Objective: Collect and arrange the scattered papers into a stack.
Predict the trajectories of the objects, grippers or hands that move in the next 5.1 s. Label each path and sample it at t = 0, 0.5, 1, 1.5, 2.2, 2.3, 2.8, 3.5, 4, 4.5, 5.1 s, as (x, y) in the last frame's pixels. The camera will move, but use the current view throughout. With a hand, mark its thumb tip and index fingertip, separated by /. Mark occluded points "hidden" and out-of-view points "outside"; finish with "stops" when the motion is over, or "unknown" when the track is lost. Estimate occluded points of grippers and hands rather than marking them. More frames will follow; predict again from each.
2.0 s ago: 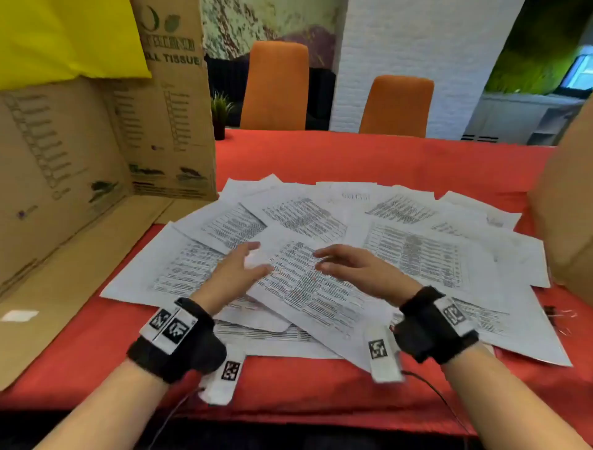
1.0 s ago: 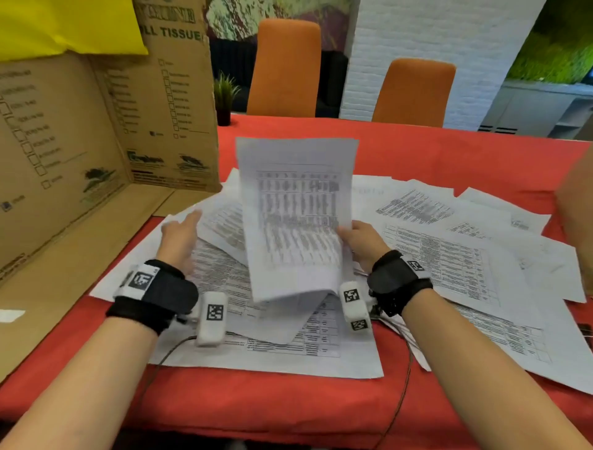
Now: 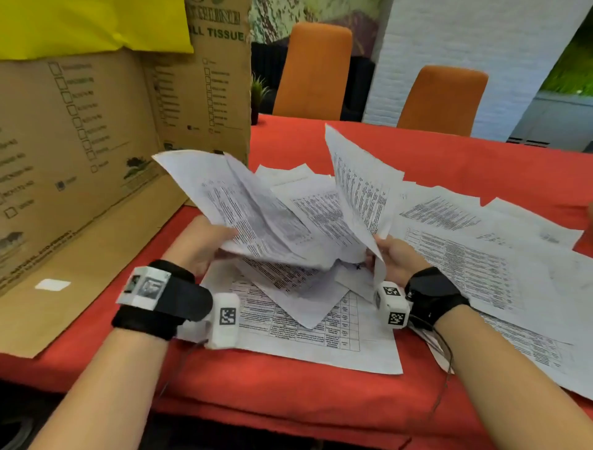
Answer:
stack of printed papers: (363, 195) (304, 202) (326, 238) (345, 229) (362, 206) (371, 193) (335, 184) (357, 270) (327, 256) (363, 267) (373, 261)
few loose printed sheets: hidden hidden hidden hidden hidden hidden hidden (255, 223) (255, 223) (269, 231) (303, 136)
left hand: (236, 231)/(242, 218) (249, 187)/(255, 186) (228, 218)/(191, 227) (242, 239)/(240, 233) (213, 95)/(216, 98) (230, 109)/(218, 114) (303, 146)/(305, 150) (259, 288)/(244, 280) (274, 175)/(270, 180) (252, 222)/(240, 225) (276, 143)/(283, 141)
right hand: (376, 239)/(371, 239) (351, 199)/(341, 203) (359, 240)/(358, 246) (371, 245)/(372, 241) (382, 225)/(373, 222) (382, 218)/(369, 215) (374, 193)/(377, 196) (392, 252)/(394, 258) (369, 235)/(367, 233) (404, 254)/(398, 247) (410, 254)/(409, 251)

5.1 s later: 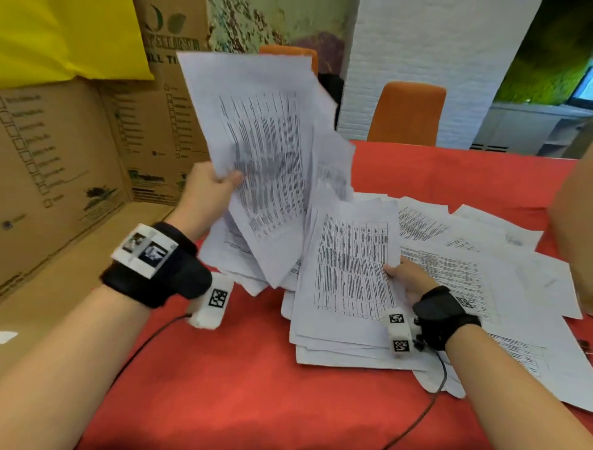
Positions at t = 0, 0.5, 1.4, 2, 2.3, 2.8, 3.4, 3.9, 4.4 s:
stack of printed papers: (350, 276) (348, 278) (356, 294) (399, 281) (436, 212) (389, 212) (354, 249) (433, 207) (414, 208)
few loose printed sheets: (264, 162) (233, 95) (339, 182) (304, 254) (310, 220) (327, 230) hidden hidden hidden
left hand: (239, 169)/(246, 166) (204, 105)/(202, 104) (299, 170)/(304, 182) (264, 253)/(269, 237) (266, 223)/(269, 219) (295, 221)/(295, 216) (291, 246)/(301, 236) (265, 224)/(266, 223) (277, 143)/(281, 143)
right hand: (385, 268)/(384, 264) (386, 272)/(380, 264) (376, 271)/(366, 261) (417, 279)/(410, 268) (453, 235)/(449, 229) (387, 243)/(386, 234) (383, 242)/(389, 237) (472, 201)/(469, 194) (453, 185)/(443, 182)

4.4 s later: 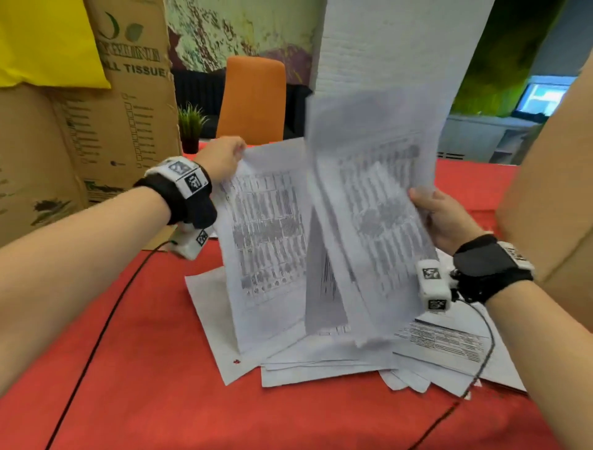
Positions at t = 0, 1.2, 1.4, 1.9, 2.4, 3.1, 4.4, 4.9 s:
stack of printed papers: (375, 213) (333, 270) (321, 277) (312, 202) (294, 213) (299, 184) (294, 282) (280, 288)
left hand: (241, 153)/(246, 153) (256, 278)/(251, 278) (261, 261)/(244, 269) (244, 221)/(253, 217) (247, 171)/(231, 171) (227, 162)/(237, 169) (144, 144)/(154, 160) (240, 274)/(218, 259)
right hand: (408, 192)/(400, 189) (372, 275)/(371, 273) (350, 277)/(363, 274) (345, 233)/(342, 207) (321, 209)/(319, 196) (333, 170)/(327, 172) (327, 281)/(326, 281) (304, 279)/(308, 274)

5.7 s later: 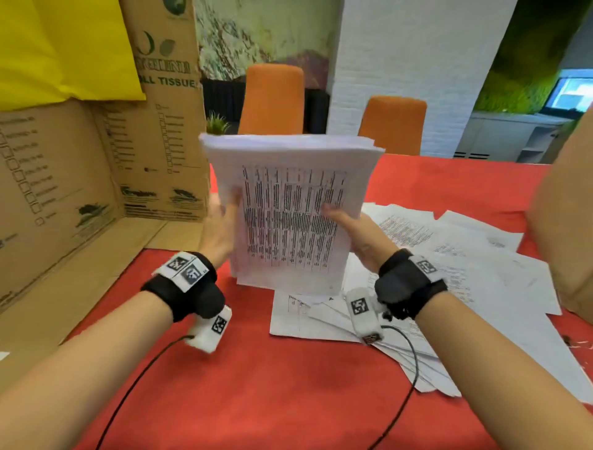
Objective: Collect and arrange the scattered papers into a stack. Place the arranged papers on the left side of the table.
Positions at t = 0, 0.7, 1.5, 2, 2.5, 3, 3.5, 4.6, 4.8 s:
stack of printed papers: (289, 215) (278, 195) (178, 296) (163, 300) stops
bundle of printed papers: hidden hidden (292, 242) (297, 243) (303, 242) (288, 229) (309, 255) (325, 239) (348, 275)
left hand: (238, 183)/(231, 182) (210, 200)/(219, 202) (125, 288)/(130, 290) (279, 258)/(279, 263) (315, 229)/(301, 241) (272, 225)/(276, 220) (278, 253)/(279, 255) (292, 241)/(295, 243) (305, 263)/(311, 261)
right hand: (319, 207)/(316, 199) (304, 206)/(306, 194) (285, 301)/(304, 266) (295, 276)/(305, 283) (301, 261)/(290, 263) (378, 334)/(354, 271) (399, 213)/(376, 191) (432, 208)/(431, 219) (380, 236)/(365, 225)

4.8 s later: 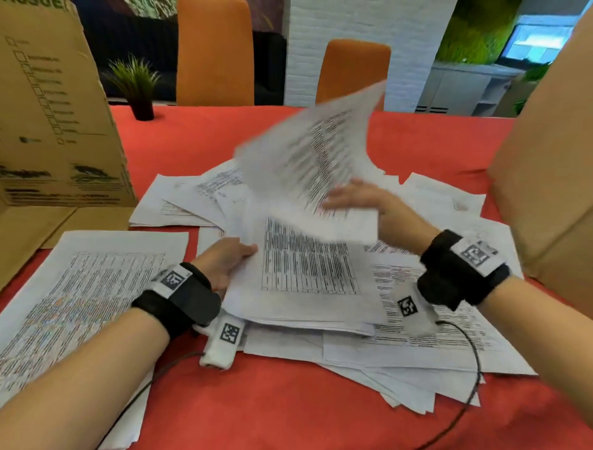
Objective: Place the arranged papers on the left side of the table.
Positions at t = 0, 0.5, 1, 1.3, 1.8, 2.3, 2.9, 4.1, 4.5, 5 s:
bundle of printed papers: (306, 264) (298, 261) (275, 230) (286, 235) (290, 255) (299, 261) (279, 238) (287, 289) (288, 253) (291, 267)
left hand: (254, 253)/(262, 251) (259, 266)/(262, 259) (245, 254)/(254, 244) (246, 255)/(249, 242) (254, 252)/(255, 249) (229, 223)/(256, 229) (238, 253)/(245, 244) (296, 170)/(310, 182) (251, 232)/(252, 225) (258, 250)/(242, 240)
right hand: (341, 218)/(323, 205) (369, 271)/(354, 228) (418, 243)/(422, 246) (426, 254)/(442, 262) (455, 171)/(467, 156) (338, 236)/(339, 211) (375, 299)/(383, 286) (383, 205)/(374, 203) (364, 260)/(367, 259) (424, 249)/(441, 240)

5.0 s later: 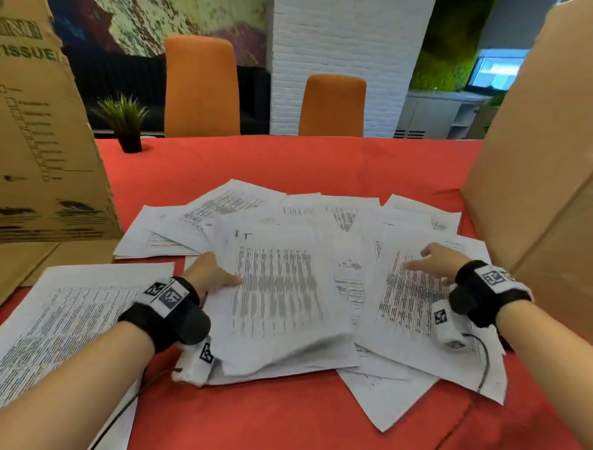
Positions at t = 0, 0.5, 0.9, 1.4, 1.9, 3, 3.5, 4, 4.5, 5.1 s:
bundle of printed papers: (276, 292) (274, 295) (277, 283) (282, 291) (293, 297) (264, 305) (269, 298) (289, 293) (292, 265) (284, 263)
left hand: (243, 277)/(227, 267) (232, 282)/(223, 278) (230, 264)/(232, 252) (231, 273)/(229, 254) (301, 214)/(284, 211) (232, 257)/(236, 264) (221, 267)/(232, 262) (188, 205)/(215, 213) (274, 244)/(271, 247) (239, 269)/(206, 253)
right hand: (404, 268)/(420, 258) (378, 293)/(371, 298) (416, 271)/(452, 257) (458, 253)/(467, 240) (449, 136)/(451, 124) (316, 297)/(324, 256) (378, 263)/(379, 259) (307, 233)/(299, 235) (350, 254)/(361, 264) (320, 274)/(321, 255)

